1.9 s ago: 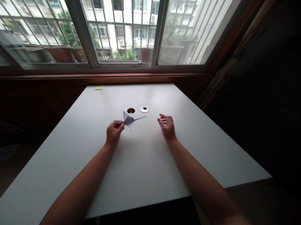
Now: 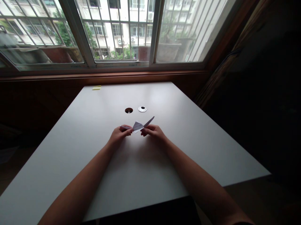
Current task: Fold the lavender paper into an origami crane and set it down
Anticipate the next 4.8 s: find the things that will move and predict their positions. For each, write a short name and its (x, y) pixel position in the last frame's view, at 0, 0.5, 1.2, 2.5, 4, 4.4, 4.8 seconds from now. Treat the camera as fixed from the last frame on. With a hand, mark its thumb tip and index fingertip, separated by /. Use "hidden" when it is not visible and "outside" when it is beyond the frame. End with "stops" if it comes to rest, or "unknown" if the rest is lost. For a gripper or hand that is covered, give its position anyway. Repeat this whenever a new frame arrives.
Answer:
left hand: (133, 130)/(132, 130) (136, 134)/(137, 130) (135, 133)/(138, 132) (135, 135)/(138, 134) (135, 132)/(136, 131) stops

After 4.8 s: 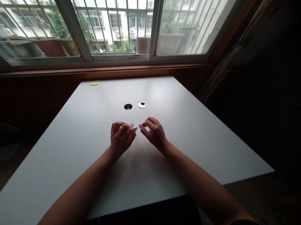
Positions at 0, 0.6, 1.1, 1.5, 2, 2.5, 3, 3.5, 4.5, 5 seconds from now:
lavender paper origami crane: (133, 128) (130, 126) (131, 125) (131, 125) (130, 123) (138, 122) (135, 123) (134, 118) (136, 123) (137, 125)
left hand: (134, 130)/(135, 130) (133, 131)/(134, 130) (133, 130)/(135, 130) (134, 130)/(135, 130) (133, 130)/(135, 127) (133, 130)/(133, 125) (129, 124)/(130, 127) (130, 125)/(129, 120) (130, 127)/(130, 124) (132, 128)/(131, 126)
right hand: (142, 126)/(143, 129) (144, 123)/(145, 127) (145, 124)/(145, 126) (146, 123)/(147, 126) (143, 127)/(142, 120) (146, 125)/(144, 125) (145, 128)/(141, 126) (144, 127)/(139, 123) (145, 124)/(143, 118) (145, 124)/(141, 121)

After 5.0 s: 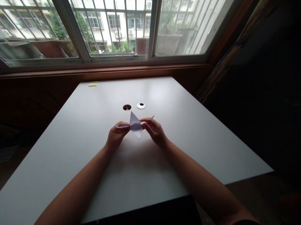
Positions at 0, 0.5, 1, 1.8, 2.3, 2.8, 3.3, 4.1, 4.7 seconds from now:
left hand: (131, 129)/(130, 127) (131, 130)/(132, 125) (131, 129)/(131, 127) (131, 129)/(130, 127) (131, 131)/(131, 127) (132, 131)/(133, 129) (125, 124)/(123, 120) (125, 124)/(123, 125) (133, 131)/(135, 128)
right hand: (144, 125)/(140, 122) (142, 128)/(141, 125) (141, 129)/(145, 114) (142, 129)/(140, 123) (141, 129)/(140, 126) (141, 129)/(139, 126) (144, 126)/(143, 125) (144, 126)/(143, 125) (141, 129)/(140, 127)

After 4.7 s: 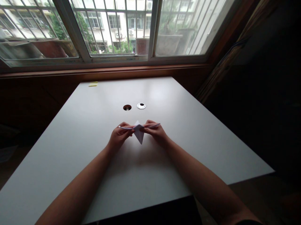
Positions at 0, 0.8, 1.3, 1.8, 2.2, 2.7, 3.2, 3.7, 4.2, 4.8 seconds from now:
lavender paper origami crane: (139, 131) (137, 130) (135, 128) (135, 129) (136, 131) (137, 132) (139, 132) (162, 118) (177, 116) (180, 118)
left hand: (134, 132)/(135, 128) (133, 129)/(132, 127) (131, 127)/(130, 125) (131, 128)/(131, 126) (132, 130)/(132, 127) (133, 131)/(133, 129) (134, 131)/(135, 128) (129, 126)/(130, 123) (129, 126)/(131, 125) (129, 127)/(132, 126)
right hand: (142, 129)/(141, 127) (142, 129)/(142, 127) (144, 126)/(147, 116) (144, 129)/(140, 121) (144, 130)/(140, 124) (143, 132)/(140, 131) (143, 132)/(143, 132) (167, 116)/(166, 117) (180, 113)/(180, 114) (182, 114)/(182, 114)

